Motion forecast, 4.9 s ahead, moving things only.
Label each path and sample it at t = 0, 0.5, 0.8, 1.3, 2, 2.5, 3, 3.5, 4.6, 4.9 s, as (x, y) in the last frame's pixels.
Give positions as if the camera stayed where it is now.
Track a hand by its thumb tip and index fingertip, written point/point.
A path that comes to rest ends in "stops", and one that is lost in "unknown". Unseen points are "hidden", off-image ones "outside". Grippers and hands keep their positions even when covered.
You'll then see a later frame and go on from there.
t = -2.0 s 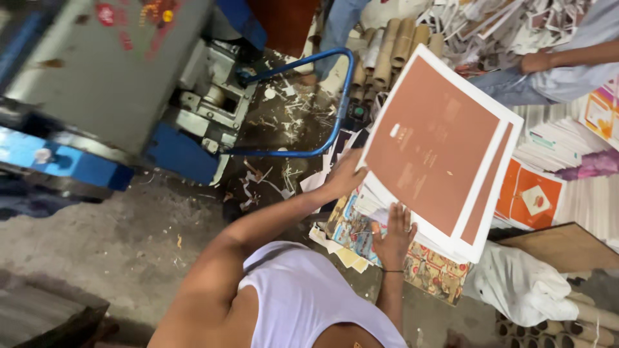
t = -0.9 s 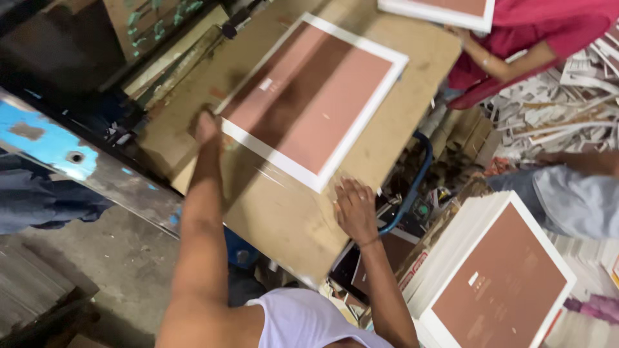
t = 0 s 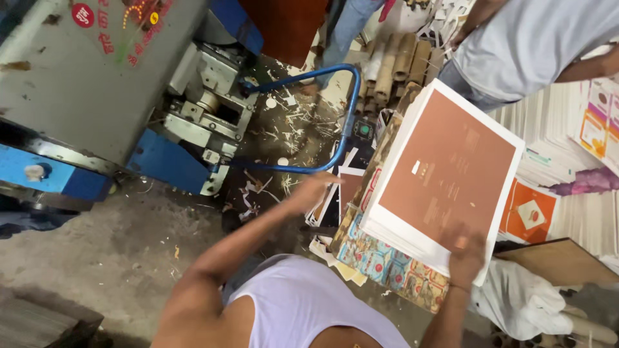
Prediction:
brown printed sheet with white border: (448, 176) (458, 182) (401, 124) (221, 40) hidden hidden hidden (210, 28) hidden hidden
brown printed sheet with white border: hidden hidden (469, 181) (469, 181) (432, 161) (452, 175) (458, 169) (343, 58) hidden hidden
left hand: (326, 185)/(337, 176) (394, 200)/(397, 173) (305, 166)/(328, 154) (162, 96)/(162, 94) outside (345, 180)/(350, 164) (400, 196)/(396, 163) (237, 113)/(243, 99) (54, 144)/(52, 131) (292, 163)/(302, 148)
right hand: (453, 237)/(466, 230) (395, 246)/(419, 233) (390, 230)/(412, 214) (271, 127)/(262, 103) (392, 165)/(409, 157) (469, 233)/(492, 229) (401, 231)/(424, 216) (355, 182)/(363, 158) (266, 193)/(264, 189) (308, 186)/(310, 170)

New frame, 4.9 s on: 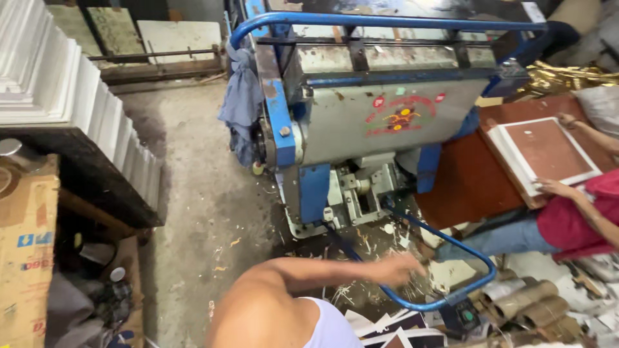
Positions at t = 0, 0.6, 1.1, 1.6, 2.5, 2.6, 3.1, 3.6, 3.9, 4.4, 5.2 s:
brown printed sheet with white border: hidden outside (546, 241) (427, 137) hidden hidden hidden (476, 125) (476, 125) hidden hidden
brown printed sheet with white border: hidden hidden outside outside outside outside outside (486, 206) (424, 151) hidden hidden
left hand: (404, 277)/(423, 275) outside (416, 202)/(428, 200) (345, 119)/(345, 116) (448, 325)/(465, 328) outside outside (389, 176)/(397, 174) (350, 127)/(351, 126) (304, 75)/(305, 79) outside
right hand: (400, 305)/(412, 295) outside (466, 331)/(488, 319) (435, 224)/(445, 212) outside outside outside (445, 288)/(464, 268) (424, 215)/(431, 201) outside outside

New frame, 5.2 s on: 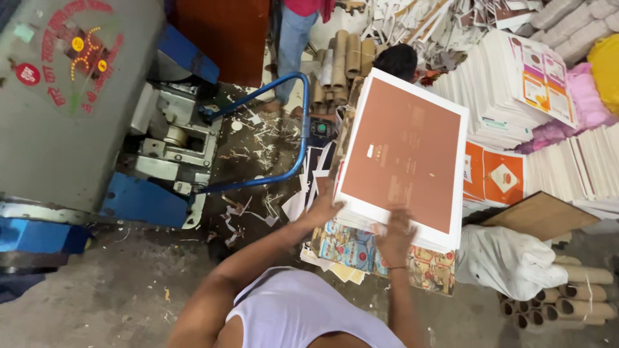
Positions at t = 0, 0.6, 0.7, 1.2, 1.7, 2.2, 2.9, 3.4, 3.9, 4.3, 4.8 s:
brown printed sheet with white border: (404, 157) (302, 143) (288, 143) (338, 155) (354, 160) (379, 154) (274, 125) (65, 34) outside stops
brown printed sheet with white border: hidden (400, 172) (400, 172) (400, 172) (400, 172) (400, 172) (400, 172) (400, 172) (400, 172) (400, 172) (395, 148)
left hand: (342, 202)/(332, 179) (293, 186)/(295, 166) (285, 190)/(288, 178) (322, 202)/(324, 189) (326, 203)/(313, 176) (340, 191)/(349, 183) (267, 162)/(280, 149) (125, 147)/(126, 138) outside (34, 177)/(39, 170) (334, 186)/(328, 170)
right hand: (377, 224)/(401, 205) (377, 233)/(382, 212) (378, 229)/(377, 210) (408, 238)/(434, 216) (354, 214)/(369, 194) (387, 202)/(386, 187) (363, 220)/(377, 204) (237, 148)/(225, 128) (269, 166)/(275, 163) (285, 238)/(281, 233) (426, 219)/(440, 208)

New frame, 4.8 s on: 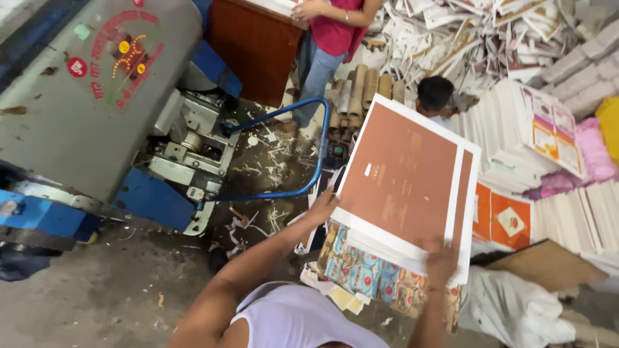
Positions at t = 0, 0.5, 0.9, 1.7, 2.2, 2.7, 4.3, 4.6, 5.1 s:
brown printed sheet with white border: (401, 174) (350, 163) (221, 82) (76, 76) hidden hidden hidden hidden hidden
brown printed sheet with white border: (462, 203) (462, 203) (462, 203) (462, 203) (407, 188) (405, 192) hidden hidden hidden
brown printed sheet with white border: hidden hidden hidden hidden hidden hidden (401, 183) (417, 184) (418, 177)
left hand: (338, 204)/(333, 187) (314, 184)/(316, 161) (157, 141)/(161, 131) outside (189, 171)/(200, 166) (344, 220)/(331, 193) outside (144, 150)/(153, 147) (354, 206)/(348, 187)
right hand: (427, 247)/(441, 238) (375, 250)/(392, 234) (278, 174)/(272, 150) (340, 187)/(342, 188) (429, 241)/(445, 236) (360, 257)/(383, 237) (382, 188)/(394, 184) (377, 216)/(380, 199) (390, 248)/(412, 229)

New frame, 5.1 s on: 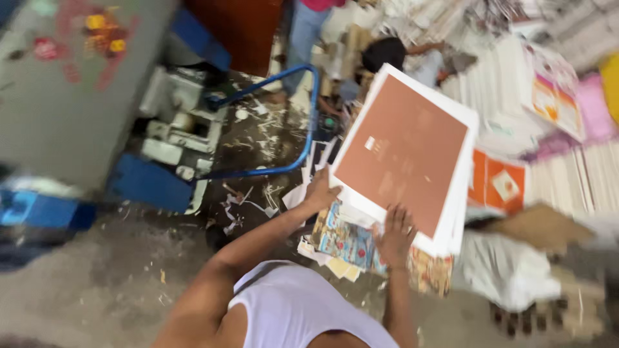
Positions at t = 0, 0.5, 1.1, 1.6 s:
brown printed sheet with white border: (404, 153) (338, 123) (170, 74) hidden
brown printed sheet with white border: hidden (445, 177) (445, 177) (394, 169)
left hand: (339, 183)/(332, 164) (257, 156)/(268, 145) (82, 124)/(81, 120) outside
right hand: (375, 225)/(397, 205) (352, 222)/(368, 209) (199, 135)/(191, 118) (368, 154)/(376, 153)

